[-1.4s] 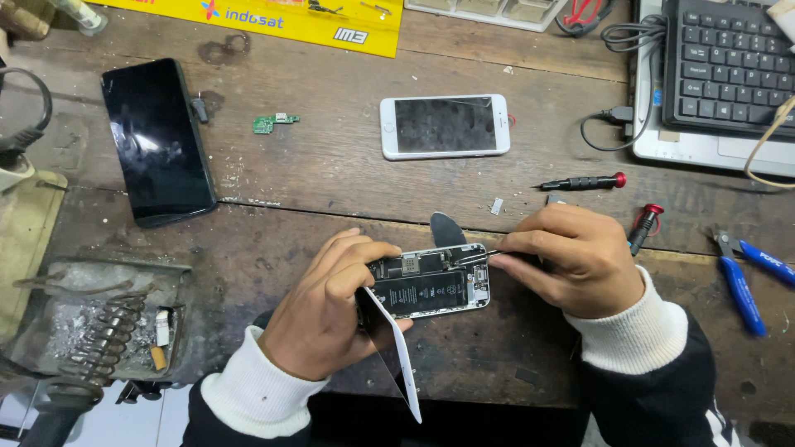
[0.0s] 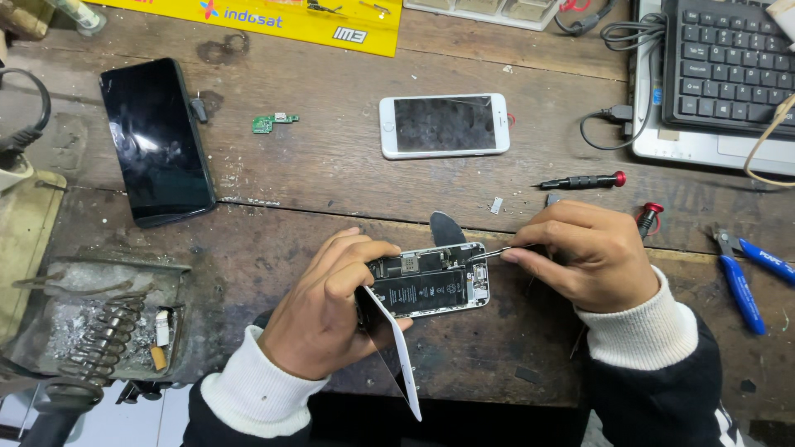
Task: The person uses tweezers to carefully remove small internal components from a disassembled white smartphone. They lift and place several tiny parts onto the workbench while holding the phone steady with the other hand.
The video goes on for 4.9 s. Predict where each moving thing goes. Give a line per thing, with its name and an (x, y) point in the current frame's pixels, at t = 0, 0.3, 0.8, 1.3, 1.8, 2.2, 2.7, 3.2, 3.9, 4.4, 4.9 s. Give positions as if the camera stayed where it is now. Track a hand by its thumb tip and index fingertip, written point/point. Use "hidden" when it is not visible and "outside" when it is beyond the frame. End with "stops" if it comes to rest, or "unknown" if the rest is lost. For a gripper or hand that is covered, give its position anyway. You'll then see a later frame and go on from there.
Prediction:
curved metal tweezers: (506, 251) (506, 252) (516, 239) (512, 240) (526, 230) (527, 231) (529, 226) (531, 222) (528, 223) (530, 226) (521, 242)
right hand: (506, 256)/(517, 248) (504, 258)/(516, 250) (514, 246)/(524, 232) (508, 247)/(519, 233) (522, 235)/(529, 225) (524, 232)/(524, 226) (521, 234)/(520, 215) (524, 230)/(519, 207) (522, 230)/(517, 215) (526, 234)/(518, 217) (526, 247)/(517, 231)

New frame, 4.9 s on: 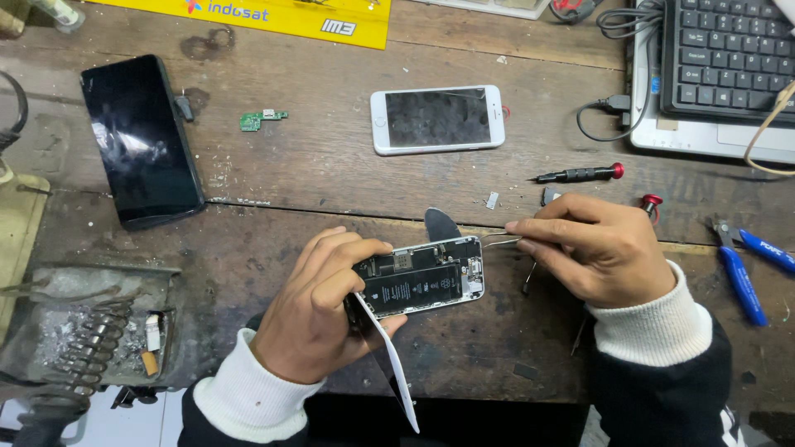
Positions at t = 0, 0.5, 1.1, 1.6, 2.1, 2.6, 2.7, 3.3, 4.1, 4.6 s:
curved metal tweezers: (517, 237) (512, 237) (471, 260) (459, 267) (473, 257) (479, 258) (479, 259) (529, 218) (460, 276) (476, 264)
left hand: (406, 316)/(360, 286) (407, 315)/(359, 283) (409, 313)/(362, 283) (405, 312)/(365, 279) (409, 315)/(361, 287) (409, 319)/(364, 286) (408, 317)/(361, 287) (404, 308)/(367, 263) (402, 303)/(368, 270) (399, 301)/(371, 261)
right hand: (522, 242)/(512, 226) (516, 243)/(509, 228) (457, 246)/(459, 234) (487, 237)/(457, 244) (469, 239)/(464, 243) (468, 242)/(466, 247) (464, 243)/(464, 243) (518, 218)/(519, 215) (490, 240)/(457, 245) (461, 244)/(457, 246)

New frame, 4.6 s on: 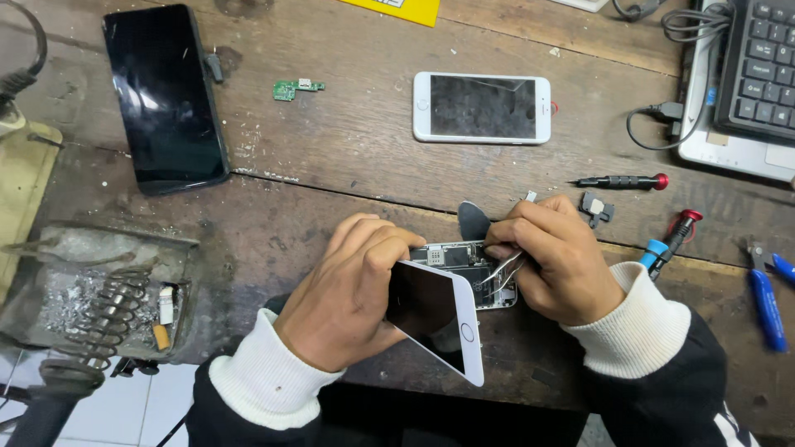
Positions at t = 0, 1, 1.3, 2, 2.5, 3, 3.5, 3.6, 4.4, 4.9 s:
opened white smartphone: (442, 276) (443, 275) (442, 276) (453, 276) stops
curved metal tweezers: (509, 264) (515, 262) (519, 253) (637, 194) (599, 199) (594, 211) (593, 210) (593, 210) (592, 212) (577, 225)
left hand: (430, 295)/(411, 252) (431, 298)/(412, 252) (434, 299)/(412, 252) (428, 300)/(405, 271) (442, 310)/(410, 258) (446, 316)/(405, 274) (443, 315)/(404, 274) (441, 312)/(406, 272) (445, 318)/(404, 276) (437, 304)/(404, 271)
right hand: (496, 242)/(491, 244) (496, 242)/(496, 237) (499, 236)/(500, 240) (612, 213)/(624, 186) (584, 215)/(575, 190) (571, 220)/(564, 196) (569, 218)/(565, 194) (570, 218)/(564, 194) (570, 218)/(564, 197) (586, 235)/(565, 193)

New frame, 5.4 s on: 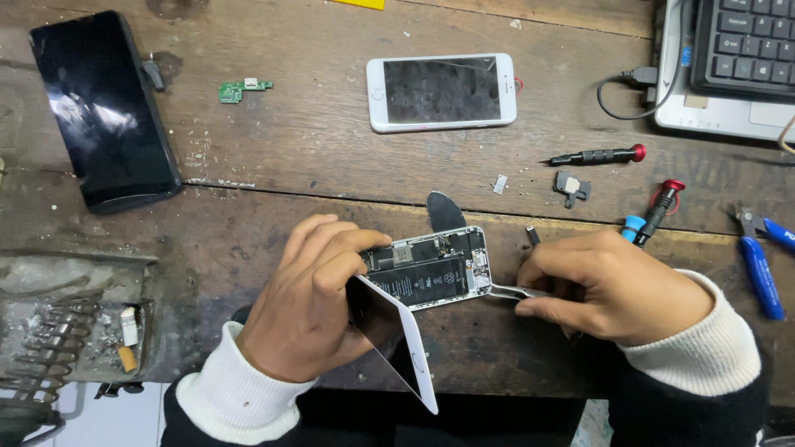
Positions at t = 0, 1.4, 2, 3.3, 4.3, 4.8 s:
curved metal tweezers: (522, 293) (521, 281) (515, 276) (510, 269) (507, 276) (509, 284)
right hand: (523, 312)/(534, 295) (524, 299)/(523, 281) (523, 294)/(519, 269) (516, 272)/(515, 257) (505, 272)/(517, 264) (512, 278)/(524, 278)

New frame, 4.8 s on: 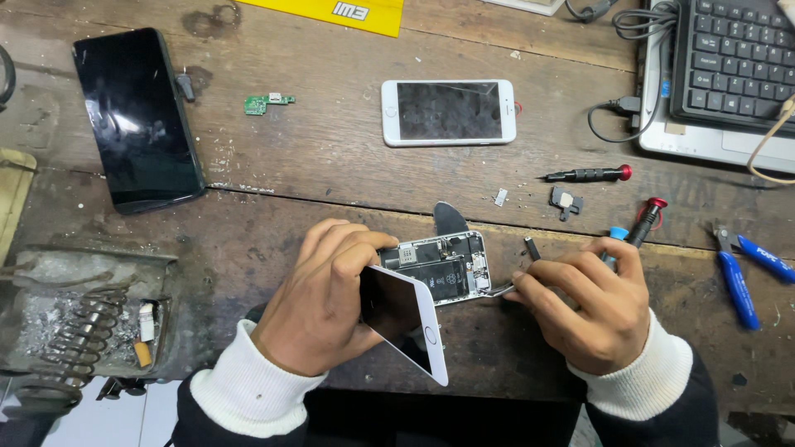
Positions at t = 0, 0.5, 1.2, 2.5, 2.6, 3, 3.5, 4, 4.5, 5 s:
curved metal tweezers: (509, 288) (511, 291) (501, 313) (491, 311) (488, 312) (521, 313) (526, 287) (530, 274) (507, 270) (539, 296)
right hand: (512, 283)/(523, 283) (509, 293)/(522, 284) (501, 307)/(515, 317) (488, 323)/(503, 339) (485, 331)/(501, 341) (518, 329)/(529, 316) (538, 295)/(529, 281) (558, 277)/(518, 270) (553, 264)/(499, 264) (570, 304)/(531, 301)

